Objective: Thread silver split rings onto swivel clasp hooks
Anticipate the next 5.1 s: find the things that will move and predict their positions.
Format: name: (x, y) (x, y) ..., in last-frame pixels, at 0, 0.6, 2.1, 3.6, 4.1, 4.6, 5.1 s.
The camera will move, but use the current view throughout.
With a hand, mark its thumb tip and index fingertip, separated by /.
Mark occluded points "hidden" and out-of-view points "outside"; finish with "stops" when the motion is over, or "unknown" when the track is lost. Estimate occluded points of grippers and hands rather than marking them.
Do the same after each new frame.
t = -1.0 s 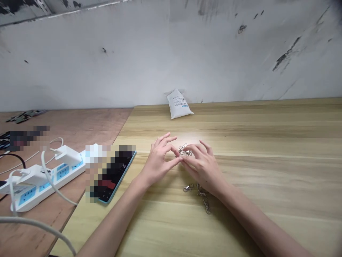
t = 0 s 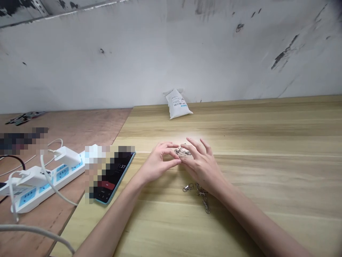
silver swivel clasp hook: (188, 188) (188, 188) (182, 169) (181, 156) stops
left hand: (181, 161)/(180, 163) (169, 154)/(169, 149) (172, 156)/(173, 158) (174, 154)/(176, 156) stops
right hand: (183, 160)/(182, 163) (189, 153)/(187, 156) (189, 174)/(189, 177) (186, 158)/(184, 161) (186, 155)/(183, 155) stops

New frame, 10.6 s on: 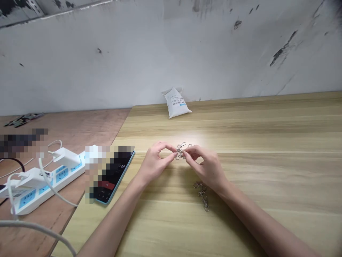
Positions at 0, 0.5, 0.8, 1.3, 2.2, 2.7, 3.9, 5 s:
silver swivel clasp hook: (181, 153) (181, 156) (181, 156) (180, 157) (181, 165) (181, 162) stops
silver split ring: (177, 153) (179, 157) (180, 159) (178, 156) (178, 162) (178, 159) stops
left hand: (176, 153)/(177, 153) (180, 159)/(180, 160) (181, 160)/(181, 162) (178, 156)/(179, 157) (177, 165)/(179, 166) (178, 160)/(179, 161) (174, 157)/(180, 153) (176, 160)/(182, 156)
right hand: (185, 154)/(183, 155) (182, 158)/(176, 153) (183, 158)/(178, 157) (183, 158)/(180, 159) (182, 161)/(179, 164) (182, 158)/(178, 159) (185, 160)/(177, 162) (184, 162)/(187, 167)

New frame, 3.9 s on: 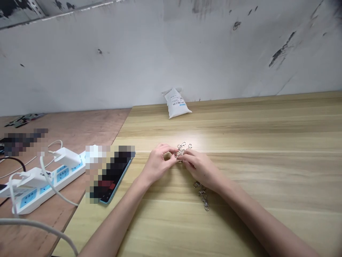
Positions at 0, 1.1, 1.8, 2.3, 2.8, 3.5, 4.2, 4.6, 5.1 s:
silver swivel clasp hook: (179, 158) (181, 160) (182, 161) (182, 155) (183, 154) (184, 153) (181, 155) (181, 158) (181, 155)
left hand: (174, 156)/(180, 153) (176, 159)/(182, 155) (180, 161)/(185, 159) (179, 157)/(182, 155) (176, 156)/(177, 158) (178, 152)/(178, 154) (179, 161)/(184, 154) (180, 162)/(181, 157) (173, 153)/(174, 158)
right hand: (185, 159)/(177, 162) (184, 162)/(187, 166) (186, 165)/(191, 171) (188, 155)/(187, 159) (189, 153)/(185, 156) (189, 154)/(186, 155) (184, 155)/(183, 156) (183, 159)/(181, 161) (185, 155)/(184, 159)

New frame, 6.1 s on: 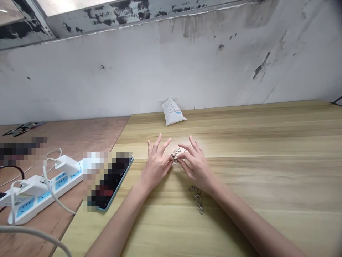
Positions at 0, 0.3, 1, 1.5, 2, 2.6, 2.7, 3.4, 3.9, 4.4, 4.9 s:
silver swivel clasp hook: (176, 159) (181, 159) (185, 167) hidden hidden hidden hidden hidden hidden hidden hidden
silver split ring: (173, 159) (175, 162) (181, 169) hidden hidden hidden hidden hidden hidden hidden hidden
silver swivel clasp hook: hidden (193, 189) (189, 187) (181, 170) (176, 170) (175, 163) (177, 163) (175, 166) (175, 162) (175, 162) (182, 164)
silver split ring: hidden (159, 172) (161, 172) (160, 168) (168, 163) (171, 163) (172, 164) (174, 165) (174, 161) (172, 162) (176, 165)
left hand: (171, 159)/(172, 163) (164, 162)/(164, 162) (162, 170)/(162, 172) (160, 168)/(160, 172) (166, 164)/(169, 165) (170, 163)/(170, 165) (172, 165)/(170, 166) (174, 166)/(173, 167) (176, 163)/(175, 159) (173, 161)/(174, 164) (155, 166)/(154, 168)
right hand: (181, 159)/(178, 161) (183, 158)/(181, 158) (193, 187)/(193, 188) (189, 181)/(187, 183) (180, 171)/(180, 173) (178, 162)/(178, 165) (179, 161)/(179, 164) (174, 168)/(170, 165) (176, 163)/(170, 162) (175, 164)/(174, 167) (183, 157)/(179, 156)

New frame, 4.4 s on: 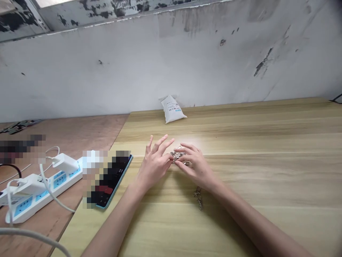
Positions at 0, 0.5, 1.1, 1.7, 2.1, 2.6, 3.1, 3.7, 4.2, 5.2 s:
silver swivel clasp hook: (175, 160) (182, 162) (185, 165) (185, 165) (185, 165) hidden hidden hidden hidden hidden
silver split ring: (173, 159) (177, 162) (182, 166) (182, 166) (182, 166) hidden hidden hidden hidden hidden
silver swivel clasp hook: hidden (196, 193) (192, 187) (177, 179) (174, 185) (174, 163) (175, 161) (175, 160) (175, 159) (176, 163)
silver split ring: hidden (156, 168) (156, 168) (161, 167) (168, 164) (170, 164) (171, 161) (172, 160) (170, 160) (173, 163)
left hand: (173, 158)/(174, 162) (155, 164)/(154, 165) (157, 163)/(157, 167) (163, 167)/(160, 169) (166, 164)/(167, 166) (169, 164)/(172, 166) (172, 160)/(175, 163) (173, 160)/(176, 163) (169, 157)/(170, 160) (172, 158)/(173, 161)
right hand: (176, 162)/(174, 165) (183, 154)/(179, 153) (201, 189)/(198, 195) (182, 180)/(182, 183) (183, 187)/(181, 189) (176, 163)/(174, 164) (174, 162)/(174, 162) (175, 161)/(174, 161) (175, 159)/(175, 160) (176, 162)/(180, 169)

